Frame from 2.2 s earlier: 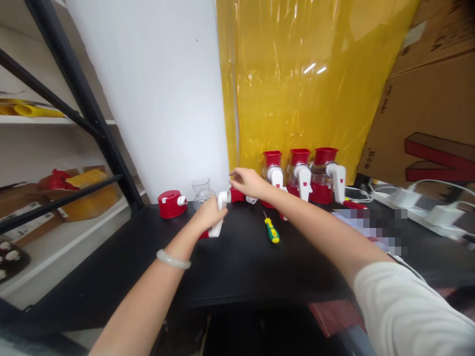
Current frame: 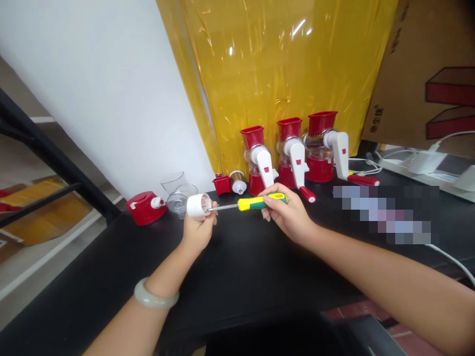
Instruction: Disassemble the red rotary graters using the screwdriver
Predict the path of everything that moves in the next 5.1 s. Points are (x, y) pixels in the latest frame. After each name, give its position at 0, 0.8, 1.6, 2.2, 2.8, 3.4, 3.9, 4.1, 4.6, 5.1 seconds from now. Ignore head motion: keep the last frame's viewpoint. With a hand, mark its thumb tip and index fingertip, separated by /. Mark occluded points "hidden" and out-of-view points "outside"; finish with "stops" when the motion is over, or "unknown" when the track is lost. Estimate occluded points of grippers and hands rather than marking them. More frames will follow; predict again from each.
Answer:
white crank handle with red grip: (197, 210) (197, 213) (202, 213) (201, 210) (219, 231) (223, 244) (225, 243) (224, 243) (219, 241) (213, 226)
yellow and green screwdriver: (249, 204) (249, 208) (250, 207) (250, 204) (257, 173) (260, 193) (259, 192) (258, 192) (258, 191) (262, 195)
left hand: (220, 206)/(210, 208) (217, 207)/(207, 203) (225, 214)/(210, 204) (212, 211)/(213, 204) (232, 184)/(226, 183) (239, 198)/(232, 194) (235, 195)/(231, 195) (234, 195)/(232, 195) (224, 191)/(226, 189) (186, 222)/(202, 195)
right hand: (261, 199)/(263, 199) (261, 202)/(263, 202) (264, 190)/(267, 198) (267, 189)/(267, 197) (267, 153)/(271, 163) (271, 173)/(269, 182) (267, 180)/(267, 183) (268, 180)/(269, 184) (270, 177)/(271, 184) (288, 175)/(276, 187)

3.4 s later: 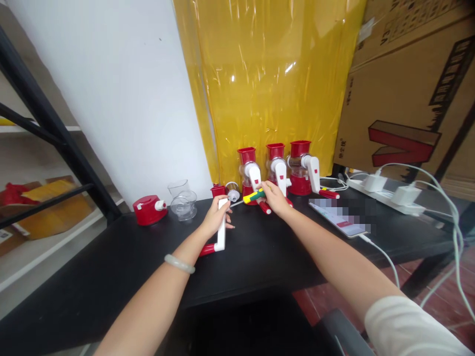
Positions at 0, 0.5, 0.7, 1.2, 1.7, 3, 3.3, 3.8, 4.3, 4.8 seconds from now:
white crank handle with red grip: (220, 233) (221, 233) (220, 233) (218, 228) (217, 210) (219, 220) (222, 231) (221, 233) stops
left hand: (234, 201)/(228, 199) (231, 199)/(228, 199) (230, 199)/(228, 199) (223, 194)/(224, 194) (199, 210)/(209, 194) (215, 196)/(221, 190) (224, 194)/(224, 196) (226, 197)/(225, 200) (230, 198)/(228, 202) (228, 198)/(227, 203)

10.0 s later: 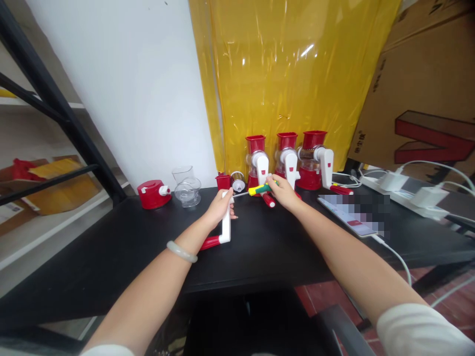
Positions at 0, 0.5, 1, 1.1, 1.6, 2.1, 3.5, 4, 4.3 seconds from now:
left hand: (234, 189)/(234, 195) (235, 188)/(235, 195) (234, 186)/(233, 192) (234, 186)/(233, 192) (234, 186)/(231, 191) (233, 185)/(229, 186) (232, 186)/(232, 193) stops

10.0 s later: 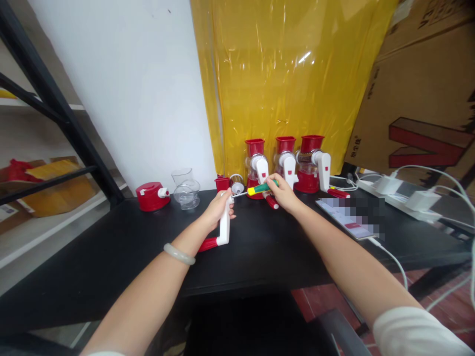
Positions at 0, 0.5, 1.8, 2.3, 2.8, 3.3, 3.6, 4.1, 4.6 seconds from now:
white crank handle with red grip: (224, 227) (223, 226) (224, 226) (225, 228) (223, 222) (223, 224) (224, 225) (224, 225) (223, 216)

